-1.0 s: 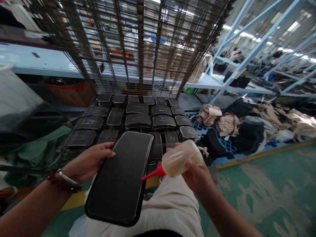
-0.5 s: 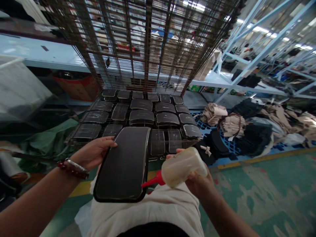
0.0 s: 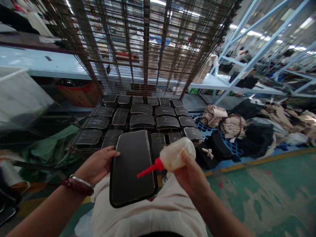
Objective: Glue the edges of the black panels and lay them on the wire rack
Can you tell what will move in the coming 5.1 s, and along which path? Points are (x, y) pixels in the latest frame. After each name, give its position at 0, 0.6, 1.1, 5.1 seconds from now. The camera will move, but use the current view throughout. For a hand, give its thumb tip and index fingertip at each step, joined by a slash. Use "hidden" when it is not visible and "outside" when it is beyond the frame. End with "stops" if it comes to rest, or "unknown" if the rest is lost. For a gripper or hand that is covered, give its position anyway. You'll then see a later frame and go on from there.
glue bottle with red nozzle: (174, 155) (165, 160) (164, 157) hidden
black rounded panel: (133, 167) (140, 172) (136, 172) (119, 113)
left hand: (122, 156)/(123, 148) (131, 158)/(133, 151) (127, 158)/(129, 151) outside
right hand: (182, 151)/(176, 147) (172, 157)/(166, 145) (171, 153)/(165, 142) unknown

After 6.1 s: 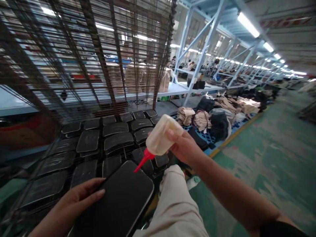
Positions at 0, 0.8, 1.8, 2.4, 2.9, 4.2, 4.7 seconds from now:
glue bottle with red nozzle: (161, 137) (168, 136) (167, 136) (168, 137) (170, 140) (176, 143) (173, 145)
black rounded panel: (118, 203) (125, 218) (126, 218) (127, 217) (125, 215) (119, 198) (120, 199)
left hand: (106, 190)/(112, 184) (116, 197)/(121, 192) (120, 192)/(127, 187) (119, 194)/(125, 190) (117, 190)/(122, 184) (112, 180)/(109, 177) (115, 179)/(110, 176)
right hand: (168, 132)/(161, 133) (171, 133)/(165, 130) (170, 133)/(165, 133) (171, 133)/(165, 131) (175, 136)/(170, 136) (180, 138)/(176, 134) (177, 140)/(175, 139)

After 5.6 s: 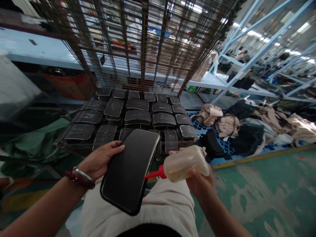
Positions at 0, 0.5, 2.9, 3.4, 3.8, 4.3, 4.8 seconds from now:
glue bottle with red nozzle: (183, 164) hidden (149, 159) (165, 155) (163, 160) (200, 126) (198, 129)
black rounded panel: (130, 169) (125, 164) hidden (141, 142) (130, 160) (125, 166) (124, 164)
left hand: (125, 150)/(127, 145) (118, 148)/(118, 143) unknown

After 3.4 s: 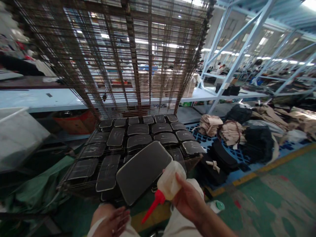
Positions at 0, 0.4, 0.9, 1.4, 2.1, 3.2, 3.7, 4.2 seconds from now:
glue bottle with red nozzle: (169, 182) (167, 188) (191, 149) (191, 151) (189, 162) (186, 198) (175, 184) hidden
black rounded panel: (144, 171) (133, 196) (130, 204) (129, 202) (132, 204) (125, 202) (131, 192) (143, 202)
left hand: (124, 209)/(123, 206) (129, 185)/(135, 175) (122, 197)/(132, 183) (122, 197)/(131, 184) (127, 191)/(134, 180) (122, 184)/(124, 175) (122, 183)/(123, 176) (134, 187)/(136, 179)
right hand: (176, 174)/(167, 173) (170, 177)/(160, 177) (198, 148)/(188, 138) (198, 148)/(190, 143) (195, 160)/(190, 153) (196, 205)/(184, 177) (183, 178)/(177, 174) unknown

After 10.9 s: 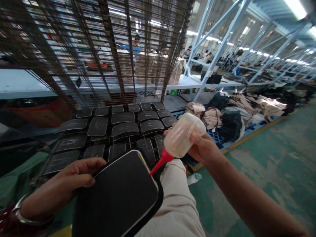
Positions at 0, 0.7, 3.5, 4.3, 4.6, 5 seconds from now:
glue bottle with red nozzle: (182, 136) (189, 135) (165, 173) (157, 170) (152, 169) (139, 169)
black rounded panel: (118, 196) (117, 180) hidden (116, 163) (109, 153) (123, 151)
left hand: (98, 181)/(109, 169) (104, 171)/(103, 159) unknown
right hand: (191, 133)/(178, 127) (195, 132)/(190, 126) (172, 177)/(167, 158) (165, 165)/(161, 155) (158, 163)/(152, 161) (146, 162)/(139, 159)

